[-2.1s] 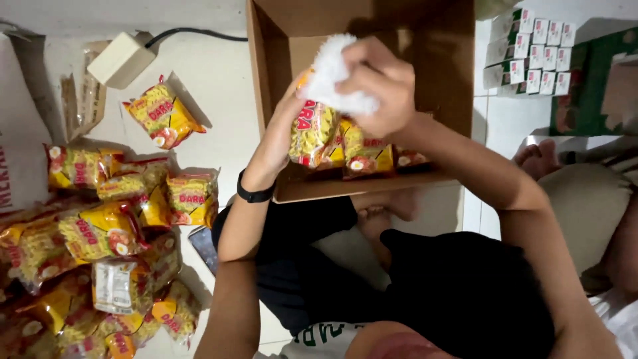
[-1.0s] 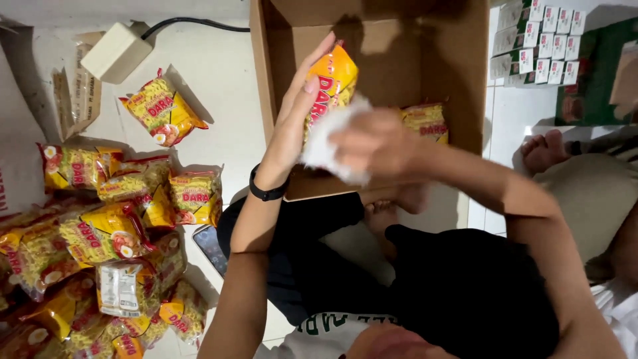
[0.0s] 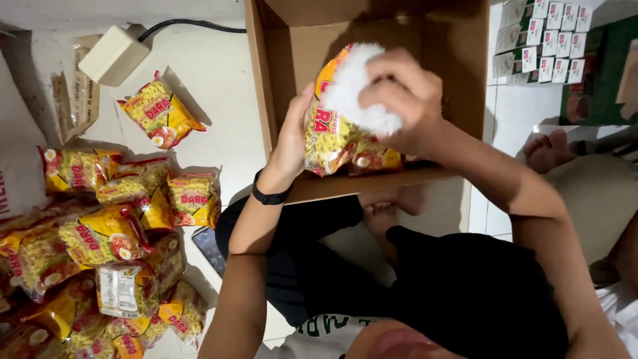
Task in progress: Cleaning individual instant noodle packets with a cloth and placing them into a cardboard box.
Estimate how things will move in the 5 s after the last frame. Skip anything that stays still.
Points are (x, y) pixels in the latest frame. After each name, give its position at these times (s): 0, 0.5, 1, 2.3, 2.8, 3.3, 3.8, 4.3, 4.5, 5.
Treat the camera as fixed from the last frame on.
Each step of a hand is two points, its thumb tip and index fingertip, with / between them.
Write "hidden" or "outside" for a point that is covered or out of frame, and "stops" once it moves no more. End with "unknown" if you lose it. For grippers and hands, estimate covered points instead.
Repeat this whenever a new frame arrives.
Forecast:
yellow instant noodle packet: (334, 113) (351, 116) (340, 114) (344, 106) (344, 103) (344, 111) (341, 111) (346, 103) (340, 93) (336, 97)
fluffy white cloth: (356, 90) (362, 100) (353, 110) (347, 139) (342, 154) (350, 109) (364, 89) (365, 105) (360, 105) (371, 77)
left hand: (311, 69)/(348, 72) (340, 86)/(346, 64) (325, 90)/(325, 47) (321, 78)/(323, 40) (321, 76)/(325, 42) (329, 81)/(317, 42) (326, 75)/(314, 37) (331, 83)/(299, 30) (343, 106)/(291, 33) (372, 99)/(333, 51)
right hand: (349, 128)/(353, 123) (355, 117)/(364, 113) (352, 130)/(357, 125) (357, 172)/(357, 157) (351, 181)/(352, 172) (361, 147)/(356, 128) (361, 131)/(364, 108) (351, 140)/(350, 120) (359, 142)/(356, 122) (378, 79)/(370, 75)

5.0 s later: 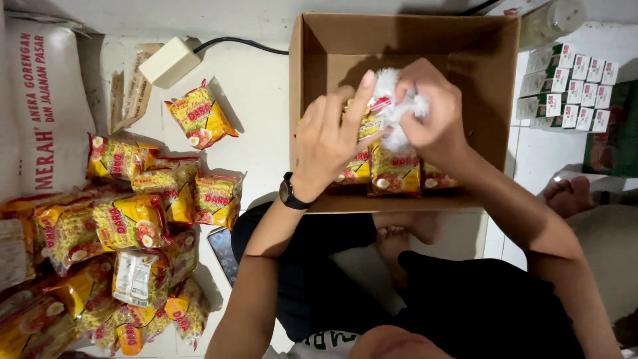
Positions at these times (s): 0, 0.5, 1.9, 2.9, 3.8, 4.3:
yellow instant noodle packet: (365, 122) (370, 124) (367, 121) (355, 133) (353, 122) (357, 114)
fluffy white cloth: (399, 108) (400, 112) (397, 131) (394, 111) (392, 118) (407, 100)
left hand: (397, 128)/(367, 82) (400, 134)/(385, 84) (387, 135)/(392, 98) (379, 154)/(345, 113) (366, 158)/(337, 125) (370, 143)/(339, 113)
right hand: (405, 110)/(398, 105) (396, 103)/(397, 102) (385, 139)/(396, 135) (380, 128)/(389, 102) (394, 149)/(400, 129) (406, 129)/(404, 115)

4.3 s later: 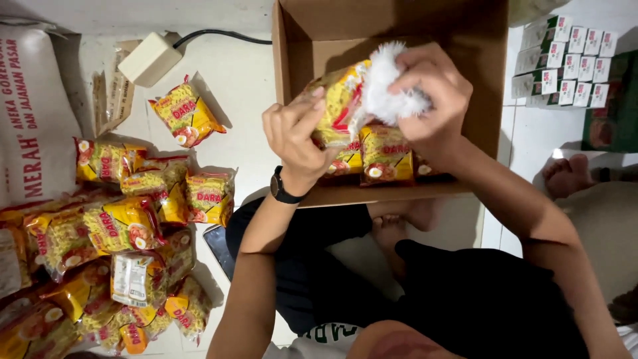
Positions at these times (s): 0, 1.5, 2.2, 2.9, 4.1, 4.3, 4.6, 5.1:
yellow instant noodle packet: (337, 105) (342, 100) (331, 113) (318, 106) (332, 115) (327, 114) (336, 121) (328, 112)
fluffy white cloth: (389, 87) (390, 99) (404, 92) (350, 128) (377, 105) (375, 83) (373, 103) (372, 109)
left hand: (353, 134)/(318, 105) (368, 118)/(318, 91) (321, 108)/(309, 72) (286, 80)/(330, 72) (299, 86)/(336, 80) (292, 84)/(328, 76) (307, 90)/(344, 83) (283, 82)/(324, 78)
right hand: (388, 118)/(387, 103) (395, 107)/(396, 102) (412, 107)/(430, 80) (366, 169)/(359, 148) (341, 151)/(353, 147) (379, 113)/(376, 104) (365, 142)/(357, 131) (353, 155)/(344, 152)

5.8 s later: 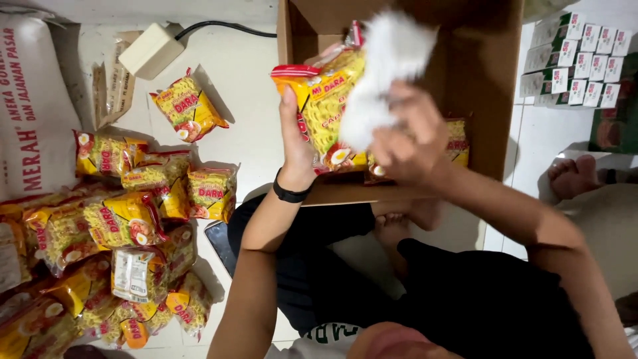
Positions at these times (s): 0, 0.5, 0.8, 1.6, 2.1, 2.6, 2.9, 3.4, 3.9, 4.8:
yellow instant noodle packet: (329, 108) (341, 111) (339, 96) (331, 101) (342, 109) (351, 109) (358, 111) (358, 105) (351, 106) (325, 80)
fluffy white cloth: (384, 75) (371, 117) (336, 144) (359, 120) (372, 121) (403, 73) (395, 62) (390, 89) (385, 115) (392, 115)
left hand: (280, 79)/(318, 58) (305, 89)/(352, 76) (304, 90)/(353, 77) (289, 84)/(312, 63) (310, 107)/(345, 61) (348, 141)/(349, 66) (379, 147)/(346, 65) (383, 148)/(345, 56) (374, 145)/(334, 49) (330, 130)/(298, 47)
right hand: (377, 132)/(374, 135) (415, 108)/(420, 110) (340, 190)/(361, 149) (371, 155)/(377, 136) (383, 159)/(401, 153) (405, 99)/(422, 76) (409, 75)/(396, 76) (407, 99)/(396, 114) (400, 130)/(397, 140) (420, 121)/(396, 143)

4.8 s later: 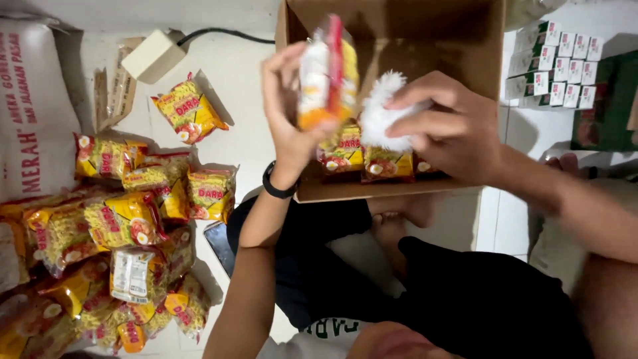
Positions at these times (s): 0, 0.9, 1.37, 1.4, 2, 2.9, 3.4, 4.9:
yellow instant noodle packet: (326, 80) (280, 83) (305, 69) (304, 69) (305, 69) (308, 69) (308, 68) (338, 82)
fluffy white cloth: (387, 113) (279, 118) (321, 94) (322, 90) (342, 66) (321, 94) (318, 88) (355, 51)
left hand: (331, 125)/(301, 50) (229, 71)/(287, 62) (267, 49)/(299, 33) (266, 48)/(300, 31) (265, 48)/(303, 27) (270, 50)/(309, 26) (274, 50)/(312, 28) (353, 83)/(322, 25)
right hand: (412, 118)/(391, 138) (291, 141)/(287, 142) (338, 105)/(325, 121) (343, 99)/(330, 112) (350, 82)/(341, 86) (327, 112)/(321, 115) (318, 110)/(315, 112) (372, 65)/(359, 64)

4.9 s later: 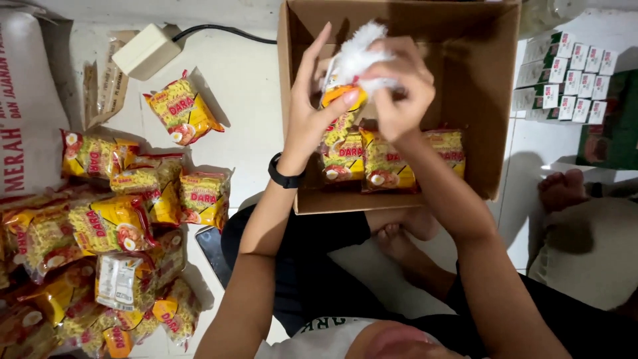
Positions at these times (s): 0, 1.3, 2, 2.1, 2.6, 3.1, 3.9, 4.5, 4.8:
yellow instant noodle packet: (341, 92) (322, 93) (312, 82) (305, 82) (303, 76) (317, 78) (315, 64) (309, 73) (319, 81)
fluffy white cloth: (361, 58) (345, 71) (326, 112) (331, 98) (335, 96) (367, 65) (349, 82) (344, 104) (351, 88)
left hand: (357, 94)/(326, 29) (309, 62)/(322, 53) (274, 57)/(314, 48) (263, 57)/(308, 42) (242, 62)/(280, 34) (250, 67)/(295, 54) (294, 58)/(309, 46) (282, 58)/(309, 45) (299, 63)/(315, 55)
right hand: (378, 73)/(365, 72) (351, 94)/(340, 79) (338, 125)/(325, 124) (348, 115)/(331, 108) (337, 114)/(328, 107) (367, 66)/(360, 58) (363, 95)/(351, 75) (358, 116)/(346, 108) (361, 105)/(349, 90)

